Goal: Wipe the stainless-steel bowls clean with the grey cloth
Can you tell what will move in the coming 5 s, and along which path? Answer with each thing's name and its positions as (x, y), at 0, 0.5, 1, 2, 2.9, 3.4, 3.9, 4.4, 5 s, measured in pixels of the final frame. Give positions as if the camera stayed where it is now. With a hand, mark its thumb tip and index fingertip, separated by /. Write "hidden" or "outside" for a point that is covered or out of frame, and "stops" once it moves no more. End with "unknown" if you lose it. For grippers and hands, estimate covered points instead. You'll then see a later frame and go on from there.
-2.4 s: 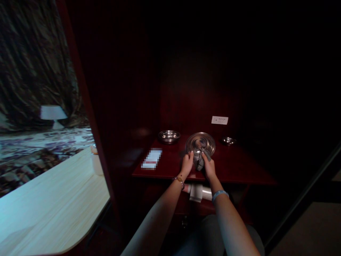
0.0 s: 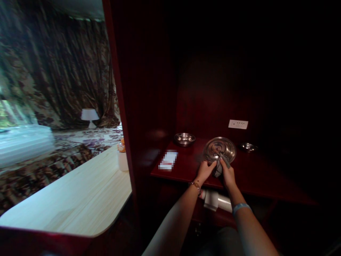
left hand: (216, 163)/(217, 162) (216, 163)/(216, 162) (216, 160)/(216, 164) (217, 160)/(214, 159) (212, 156)/(212, 158) stops

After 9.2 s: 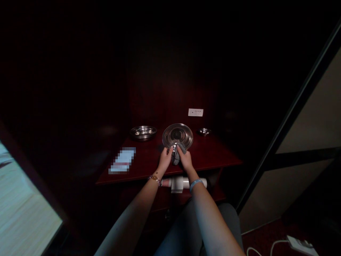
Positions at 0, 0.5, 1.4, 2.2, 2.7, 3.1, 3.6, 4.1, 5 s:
left hand: (173, 148)/(172, 150) (172, 148)/(172, 149) (172, 147)/(173, 149) (169, 147)/(169, 149) (173, 147)/(172, 144) (169, 148)/(169, 144) (175, 149)/(174, 145) stops

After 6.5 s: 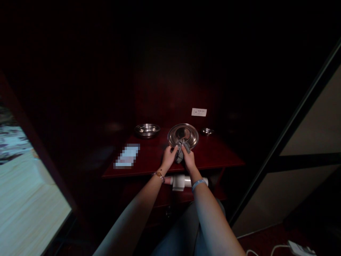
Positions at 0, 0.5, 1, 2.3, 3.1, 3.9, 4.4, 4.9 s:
left hand: (178, 146)/(177, 146) (176, 145)/(177, 146) (179, 147)/(176, 143) (172, 144)/(166, 139) (170, 144)/(168, 141) (171, 144)/(170, 144) (172, 144)/(168, 142) (177, 146)/(173, 145)

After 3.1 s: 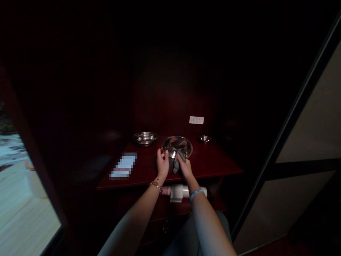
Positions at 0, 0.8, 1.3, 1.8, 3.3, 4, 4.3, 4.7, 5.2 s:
large stainless-steel bowl: (177, 148) (178, 148) (176, 148) (180, 144) (181, 146) (179, 148) (180, 146) (183, 144) (179, 145)
left hand: (168, 151)/(166, 149) (170, 152)/(168, 151) (170, 151)/(167, 150) (175, 154)/(172, 153) (173, 153)/(171, 149) (171, 152)/(165, 146) (173, 152)/(171, 151) (178, 155)/(175, 153) (170, 151)/(169, 150)

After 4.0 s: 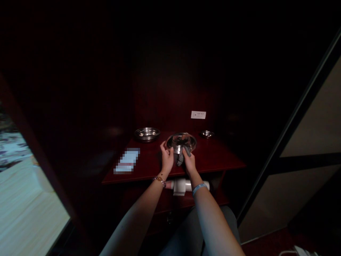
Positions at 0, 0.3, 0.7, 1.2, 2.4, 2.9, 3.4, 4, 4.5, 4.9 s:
left hand: (173, 148)/(167, 142) (175, 148)/(173, 146) (180, 150)/(177, 148) (172, 146)/(171, 145) (176, 148)/(173, 147) (178, 150)/(175, 147) (173, 148)/(168, 143) (178, 150)/(175, 147) (179, 149)/(177, 146) (175, 149)/(172, 146)

